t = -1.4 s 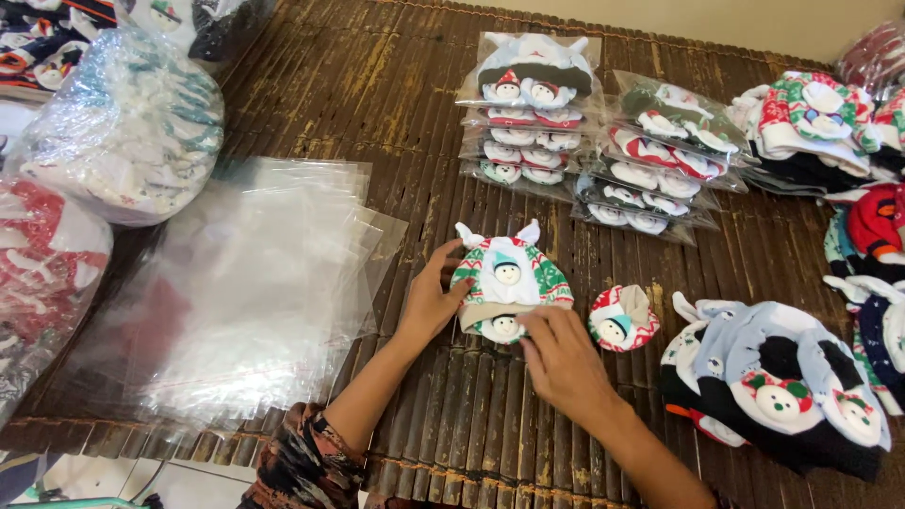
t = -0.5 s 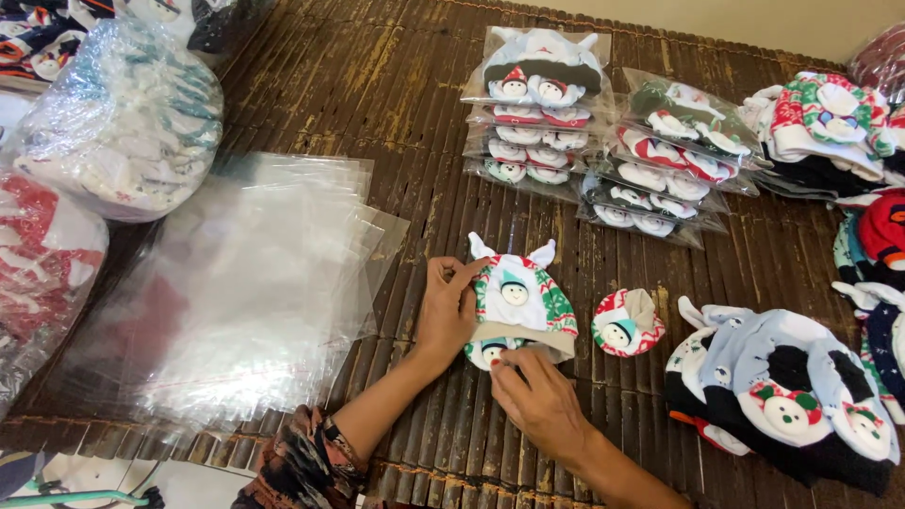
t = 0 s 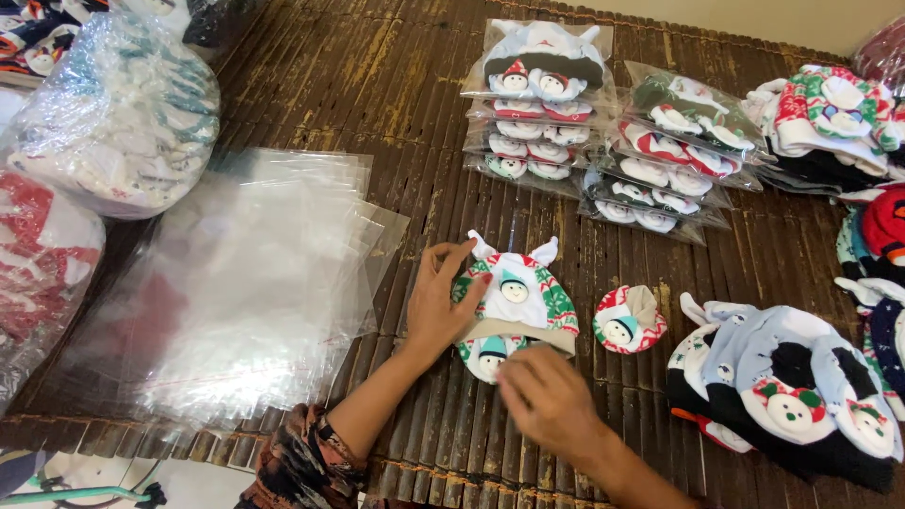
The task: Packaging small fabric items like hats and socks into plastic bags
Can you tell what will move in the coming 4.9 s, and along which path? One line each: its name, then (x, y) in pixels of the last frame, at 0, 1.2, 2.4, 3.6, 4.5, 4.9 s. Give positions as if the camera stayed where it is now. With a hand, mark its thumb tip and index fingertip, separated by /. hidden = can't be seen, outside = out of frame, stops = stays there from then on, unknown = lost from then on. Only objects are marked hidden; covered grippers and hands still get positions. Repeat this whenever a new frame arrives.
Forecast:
red, green and white snowman baby hat: (516, 294) (521, 303) (533, 293) (543, 288) (539, 286) (536, 287)
snowman baby bootie: (488, 361) (515, 355) stops
snowman baby bootie: (628, 321) (615, 307) (571, 338) (560, 338) (568, 347) (564, 344)
left hand: (483, 283)/(476, 245) (519, 352)/(517, 330) (541, 333)/(554, 318) (524, 343)/(551, 300) (539, 338)/(569, 317) (528, 327)/(551, 321)
right hand: (501, 377)/(503, 370) (615, 325)/(611, 311) (544, 368)/(544, 350) (567, 381)/(547, 337) (577, 351)/(586, 342) (568, 357)/(581, 339)

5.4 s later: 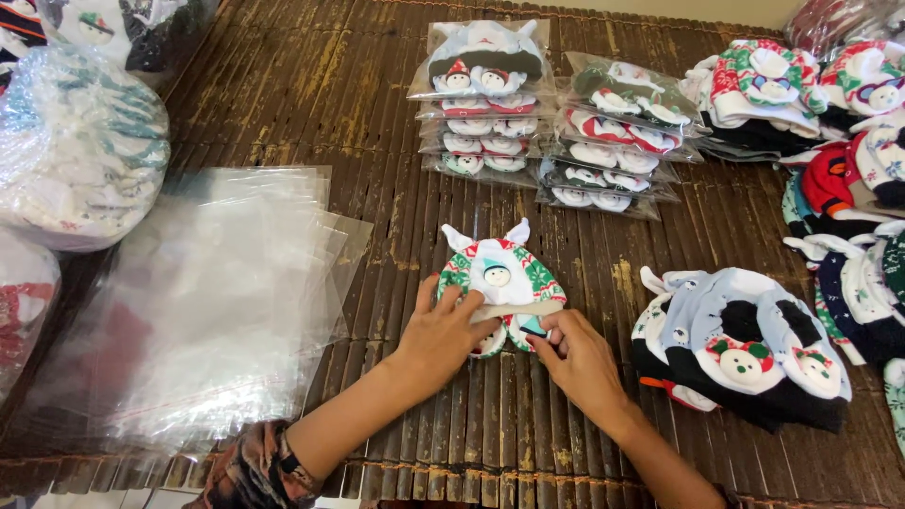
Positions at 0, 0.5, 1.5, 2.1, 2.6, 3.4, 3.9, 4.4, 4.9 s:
red, green and white snowman baby hat: (499, 279) (501, 278) (492, 285) (494, 283) (494, 283) (491, 279) (532, 342) (576, 341) (559, 302)
snowman baby bootie: (488, 339) (488, 339) (488, 339) (488, 339) (488, 339) (479, 335) (527, 413) (558, 412) (512, 383)
snowman baby bootie: (527, 331) (525, 331) (526, 339) (517, 338) (522, 335) (529, 330) (588, 404) (629, 426) (593, 391)
clear plastic bag: hidden hidden hidden (232, 307) (409, 261) (402, 251) (432, 255) (423, 268) (419, 260)
left hand: (476, 338)/(487, 322) (471, 338)/(488, 319) (358, 309)/(357, 286) (263, 279)/(257, 278) (453, 353)/(437, 282) (391, 279)/(392, 282) (420, 310)/(439, 291) (446, 323)/(455, 307) (434, 316)/(447, 314)
right hand: (532, 342)/(544, 328) (535, 342)/(539, 334) (547, 331)/(546, 312) (510, 340)/(499, 322) (459, 305)/(459, 317) (509, 293)/(540, 294) (558, 351)/(569, 329) (609, 378)/(635, 343) (600, 340)/(642, 310)

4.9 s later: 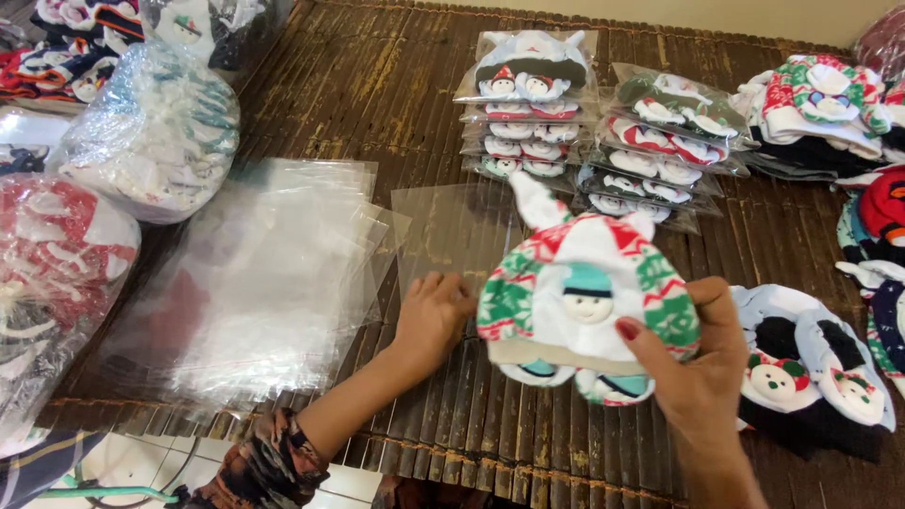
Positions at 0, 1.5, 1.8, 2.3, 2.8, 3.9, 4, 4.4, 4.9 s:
red, green and white snowman baby hat: (587, 294) (516, 347) (510, 349) (501, 353) (501, 350) (495, 335) (510, 324) (521, 316) (525, 306)
snowman baby bootie: (536, 372) (503, 407) (510, 410) (508, 413) (508, 413) (499, 396) (504, 383) (518, 391) (523, 369)
snowman baby bootie: (617, 386) hidden hidden (551, 398) (551, 398) (540, 372) (547, 367) (554, 366) (563, 346)
clear plastic bag: (455, 252) (459, 244) (451, 250) (453, 243) (461, 243) (459, 257) (465, 264) (483, 269) (500, 265)
left hand: (466, 306)/(478, 305) (492, 310)/(517, 286) (481, 301)/(501, 261) (489, 313)/(521, 285) (465, 340)/(502, 297) (477, 321)/(496, 284) (487, 326)/(507, 289) (523, 359)/(543, 315) (520, 360)/(535, 310)
right hand: (627, 335)/(671, 308) (487, 357)/(494, 339) (493, 339)/(490, 328) (516, 329)/(502, 319) (534, 335)/(542, 300) (532, 336)/(532, 317) (548, 334)/(549, 316) (566, 338)/(555, 319) (583, 335)/(568, 328)

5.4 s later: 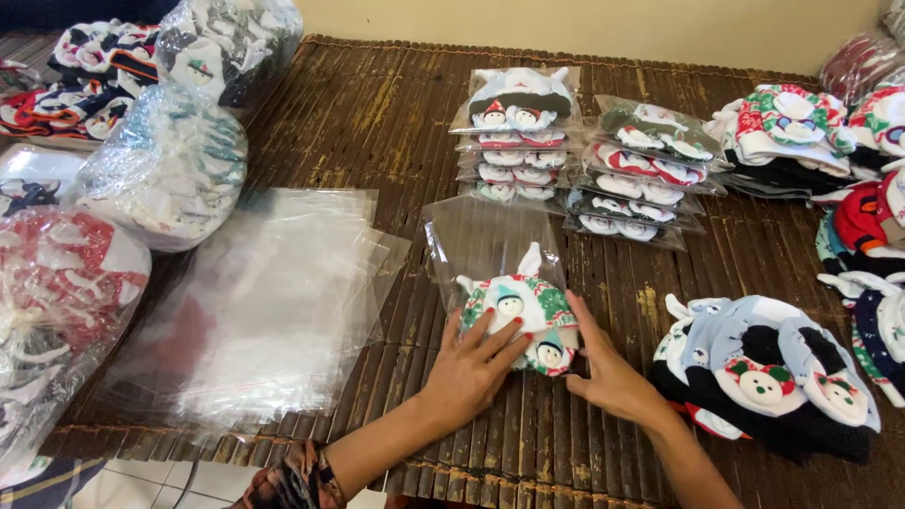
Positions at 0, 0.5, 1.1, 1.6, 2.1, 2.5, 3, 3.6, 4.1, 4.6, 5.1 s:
red, green and white snowman baby hat: (513, 308) (513, 306) (517, 314) (524, 305) (529, 309) (536, 311) (530, 314) (510, 310) (509, 311) (489, 268) (483, 259)
snowman baby bootie: (518, 356) (503, 355) (500, 369) (515, 364) (514, 366) (523, 373) (523, 381) hidden hidden (487, 318) (481, 309)
snowman baby bootie: (550, 352) (537, 352) (539, 370) (553, 362) (550, 360) (559, 358) hidden hidden hidden (528, 294) (520, 285)
clear plastic bag: (496, 273) (509, 277) (519, 281) (523, 278) (530, 278) (529, 280) (514, 287) (493, 289) (498, 294) (498, 290) (494, 296)
left hand: (508, 370)/(526, 332) (487, 362)/(487, 317) (480, 358)/(474, 337) (485, 349)/(481, 345) (491, 356)/(500, 332) (507, 356)/(534, 324) (525, 358)/(546, 323) (536, 356)/(553, 310) (556, 360)/(570, 321) (557, 371)/(569, 328) (558, 371)/(568, 328)
right hand: (573, 383)/(571, 295) (563, 363)/(560, 307) (569, 375)/(559, 332) (578, 357)/(581, 353) (540, 398)/(534, 375) (534, 397)/(536, 354) (520, 396)/(531, 359) (519, 394)/(518, 360) (513, 391)/(515, 361) (484, 343)/(487, 312) (487, 327)/(488, 293)

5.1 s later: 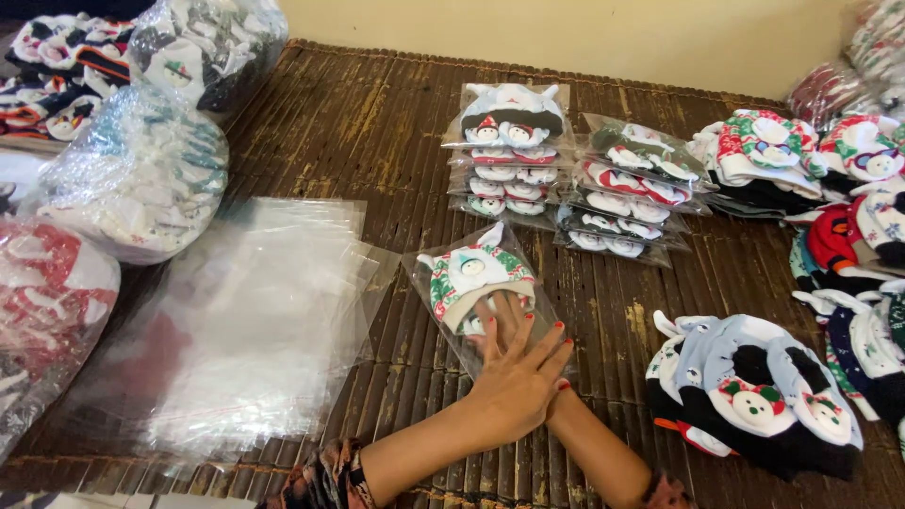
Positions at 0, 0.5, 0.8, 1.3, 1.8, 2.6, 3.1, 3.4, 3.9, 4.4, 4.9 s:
red, green and white snowman baby hat: (475, 273) (483, 275) (482, 275) (484, 276) (481, 274) (492, 282) (489, 282) (491, 284) (489, 280) (491, 286) (492, 294)
snowman baby bootie: (474, 324) (483, 325) (483, 325) (483, 325) (483, 325) (482, 337) (479, 333) (481, 334) (478, 332) (475, 336) (474, 344)
snowman baby bootie: (518, 303) (512, 304) (509, 307) (510, 303) (515, 317) (515, 317) (515, 317) (515, 317) (515, 317) (519, 332) (517, 342)
clear plastic bag: (488, 311) (495, 318) (493, 318) (494, 317) (490, 314) (496, 319) (499, 329) (497, 322) (498, 328) (499, 339) (495, 345)
left hand: (555, 390)/(564, 345) (474, 297)/(480, 269) (470, 303)/(478, 272) (473, 306)/(477, 273) (468, 305)/(475, 272) (474, 311)/(482, 278) (472, 318)/(490, 288) (472, 319)/(489, 293) (447, 318)/(430, 287) (438, 355)/(424, 306) (438, 370)/(433, 367)
right hand: (480, 343)/(481, 308) (514, 329)/(507, 302) (526, 325)/(523, 307) (514, 360)/(506, 342) (522, 367)/(514, 340) (509, 389)/(502, 370) (499, 382)/(491, 352) (506, 386)/(494, 343) (589, 345)/(573, 344) (574, 343)/(569, 347) (568, 351)/(563, 368)

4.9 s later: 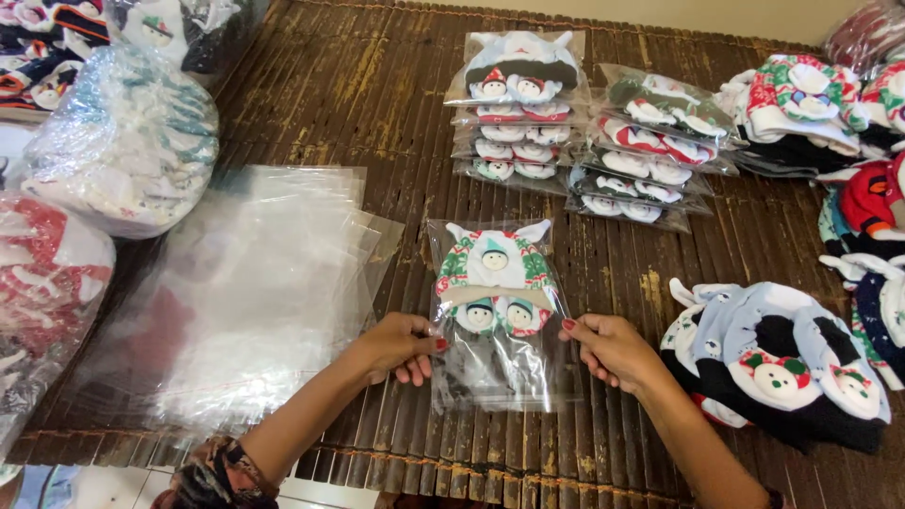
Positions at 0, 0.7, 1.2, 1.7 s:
red, green and white snowman baby hat: (495, 264) (492, 265) (493, 255) (504, 213)
snowman baby bootie: (477, 315) (475, 313) (471, 301) (480, 253)
snowman baby bootie: (520, 315) (521, 313) (519, 305) (527, 259)
clear plastic bag: (498, 317) (495, 285) (492, 274) (503, 228)
left hand: (439, 342)/(435, 339) (415, 338)/(429, 325) (445, 278)/(425, 261) (455, 242)/(451, 219)
right hand: (573, 322)/(568, 338) (575, 337)/(564, 339) (556, 291)/(562, 275) (565, 269)/(561, 242)

